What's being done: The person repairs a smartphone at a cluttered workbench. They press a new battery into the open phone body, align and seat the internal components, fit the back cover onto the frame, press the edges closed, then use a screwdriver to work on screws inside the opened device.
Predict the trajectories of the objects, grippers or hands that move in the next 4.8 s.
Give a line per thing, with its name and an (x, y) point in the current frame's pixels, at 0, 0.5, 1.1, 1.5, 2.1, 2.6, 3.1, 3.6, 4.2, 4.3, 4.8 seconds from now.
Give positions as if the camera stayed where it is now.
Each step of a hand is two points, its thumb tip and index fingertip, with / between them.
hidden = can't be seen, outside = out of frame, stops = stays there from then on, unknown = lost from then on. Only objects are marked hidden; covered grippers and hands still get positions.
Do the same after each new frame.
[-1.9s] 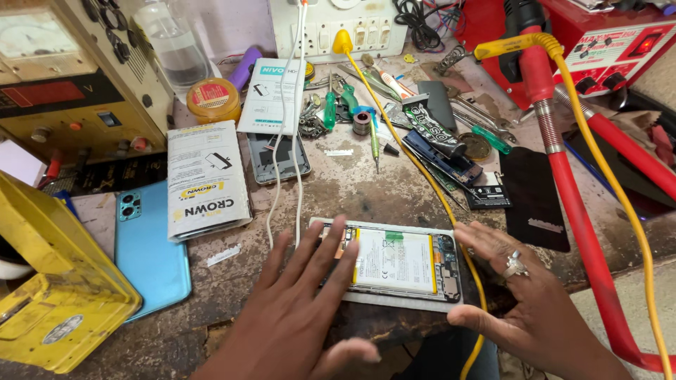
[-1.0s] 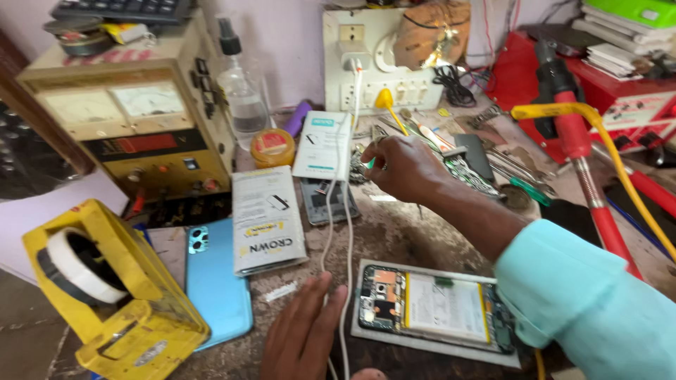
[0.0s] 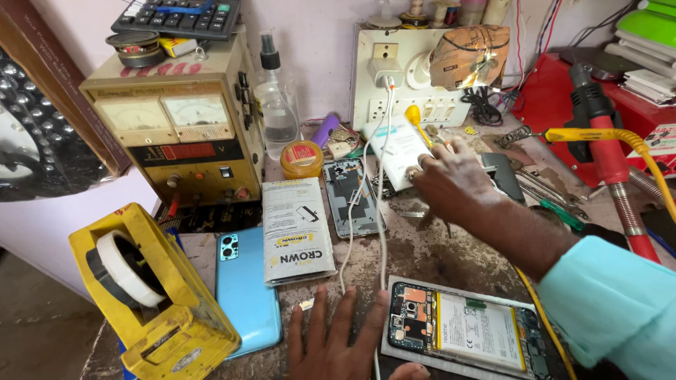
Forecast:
phone inner frame with black sheet: (352, 197) (352, 197) (352, 197) (352, 197) (352, 197) (352, 197) (356, 192) (364, 198) (364, 192) (364, 196) (378, 197)
small SIM card tray: (356, 196) hidden hidden hidden (401, 220) (404, 227) (406, 235) stops
left hand: (420, 367)/(382, 296) (418, 367)/(366, 298) (410, 354)/(338, 292) (399, 345)/(329, 285) (399, 343)/(325, 281) (397, 340)/(328, 280) (380, 330)/(313, 276) (378, 327)/(307, 272) (371, 325)/(308, 270) (369, 326)/(307, 271) (363, 328)/(304, 268)
right hand: (428, 191)/(422, 176) (350, 201)/(364, 194) (351, 199)/(359, 199) (356, 196)/(358, 194) (395, 247)/(398, 240) (378, 231)/(379, 226) (387, 205)/(390, 201) (404, 214)/(404, 207) (404, 205)/(406, 200) (402, 209)/(403, 203) (427, 217)/(424, 209)

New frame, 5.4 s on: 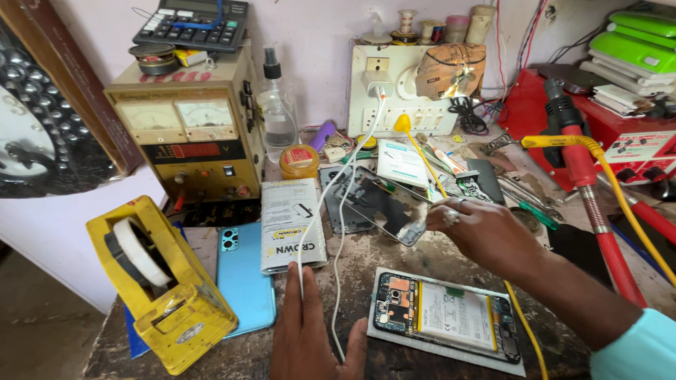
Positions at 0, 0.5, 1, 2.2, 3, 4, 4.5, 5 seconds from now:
phone inner frame with black sheet: (383, 205) (430, 228) (461, 232) (438, 301) (440, 293) (433, 288) stops
left hand: (358, 325)/(302, 267) (361, 329)/(310, 270) (389, 229)/(363, 185) (399, 299)/(394, 250) (404, 324)/(404, 233) (399, 324)/(399, 232) stops
right hand: (449, 230)/(431, 221) (511, 263)/(506, 257) (540, 265)/(530, 266) (441, 350)/(439, 331) (438, 336)/(438, 320) (434, 333)/(427, 310) (435, 336)/(428, 315) (439, 338)/(431, 316)

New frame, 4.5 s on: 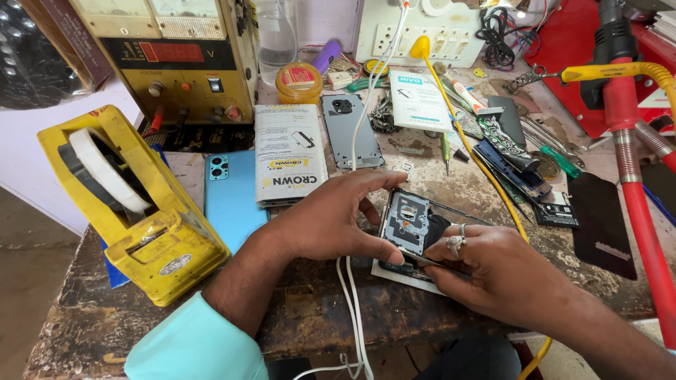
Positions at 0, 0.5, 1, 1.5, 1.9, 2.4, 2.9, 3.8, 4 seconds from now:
phone inner frame with black sheet: (439, 233) (440, 235) (439, 236) (436, 236) (436, 237) (437, 237) (435, 237) (430, 244) (429, 244)
left hand: (395, 267)/(403, 175) (394, 268)/(406, 176) (391, 270)/(404, 181) (384, 271)/(400, 184) (384, 271)/(399, 185) (389, 274)/(398, 191) (383, 275)/(399, 191) (379, 283)/(391, 202) (377, 283)/(389, 203)
right hand: (430, 277)/(424, 258) (433, 280)/(426, 259) (436, 287)/(422, 254) (434, 286)/(421, 257) (435, 287)/(424, 260) (434, 291)/(430, 260) (434, 291)/(426, 263) (424, 296)/(422, 267) (418, 300)/(415, 267)

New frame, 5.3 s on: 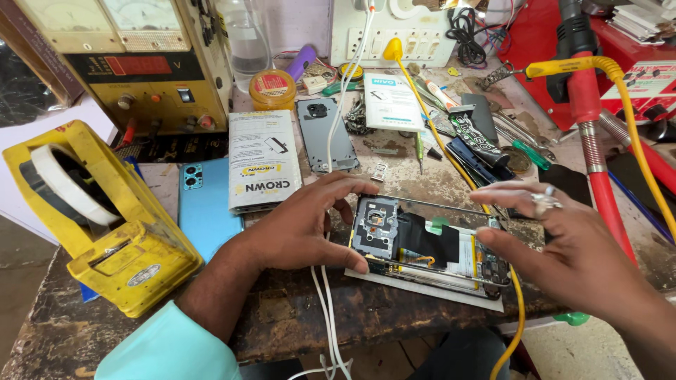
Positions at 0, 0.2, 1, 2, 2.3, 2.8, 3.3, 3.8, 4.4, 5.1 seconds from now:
phone inner frame with black sheet: (429, 242) (426, 241) (422, 233) (429, 249) (430, 251) (435, 250) (440, 251) (438, 252) (434, 256) (420, 259)
left hand: (362, 274)/(379, 191) (360, 274)/(377, 191) (365, 273)/(370, 186) (373, 282)/(384, 198) (397, 274)/(399, 197) (394, 292)/(400, 183) (398, 293)/(399, 179) (394, 291)/(387, 187) (393, 290)/(385, 203) (375, 296)/(376, 204)
right hand: (488, 243)/(483, 202) (441, 251)/(436, 216) (416, 222)/(436, 212) (455, 231)/(456, 219) (449, 237)/(451, 221) (427, 237)/(411, 177) (418, 222)/(397, 190) (410, 219)/(390, 192) (451, 230)/(438, 200) (486, 323)/(490, 214)

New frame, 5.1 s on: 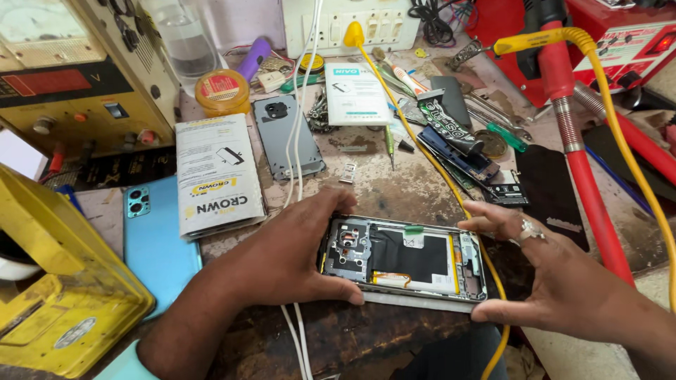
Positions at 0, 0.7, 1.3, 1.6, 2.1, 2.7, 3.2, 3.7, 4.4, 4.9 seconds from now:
phone inner frame with black sheet: (404, 256) (394, 257) (397, 259) (397, 259) (407, 258) (406, 257) (420, 239) (428, 168) (399, 191) (385, 192)
open smartphone body with battery: (404, 262) (404, 262) (404, 262) (404, 262) (404, 262) (401, 263) (417, 248) (428, 173) (399, 190) (384, 192)
left hand: (359, 302)/(352, 203) (344, 304)/(344, 192) (345, 304)/(351, 187) (346, 309)/(354, 187) (355, 302)/(357, 174) (344, 306)/(355, 172) (351, 292)/(338, 150) (371, 198)/(375, 170) (365, 211)/(363, 179) (357, 203)/(354, 179)
right hand: (476, 314)/(471, 200) (468, 313)/(463, 200) (468, 312)/(462, 209) (472, 313)/(462, 216) (469, 308)/(449, 211) (459, 301)/(426, 208) (467, 281)/(436, 175) (445, 230)/(504, 146) (421, 232)/(460, 211) (402, 250)/(438, 186)

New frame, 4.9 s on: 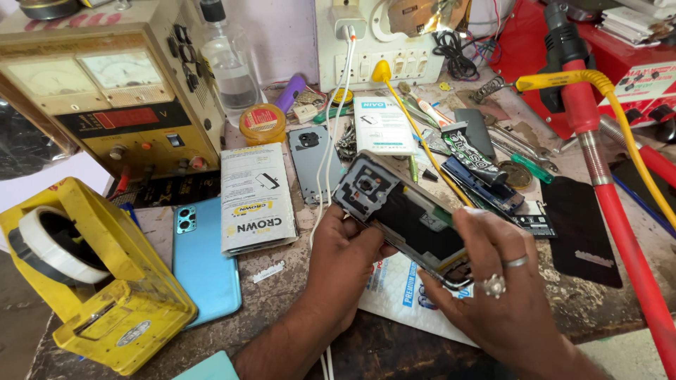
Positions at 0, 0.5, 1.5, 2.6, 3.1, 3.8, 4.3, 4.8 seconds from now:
phone inner frame with black sheet: (409, 217) (426, 232) (436, 224) (456, 261) (437, 235) (439, 230) (440, 229) (446, 234)
open smartphone body with battery: (409, 218) (426, 234) (437, 224) (457, 258) (438, 234) (439, 230) (441, 230) (447, 234)
left hand: (382, 227)/(379, 203) (384, 223)/(380, 189) (401, 226)/(408, 193) (429, 275)/(442, 240) (413, 232)/(419, 226) (427, 212)/(433, 197) (426, 216)/(430, 201) (433, 223)/(437, 203)
right hand: (426, 276)/(461, 213) (479, 234)/(451, 226) (481, 198)/(472, 173) (511, 266)/(500, 240) (482, 220)/(476, 181) (456, 204)/(458, 170) (455, 207)/(459, 173) (457, 214)/(454, 186)

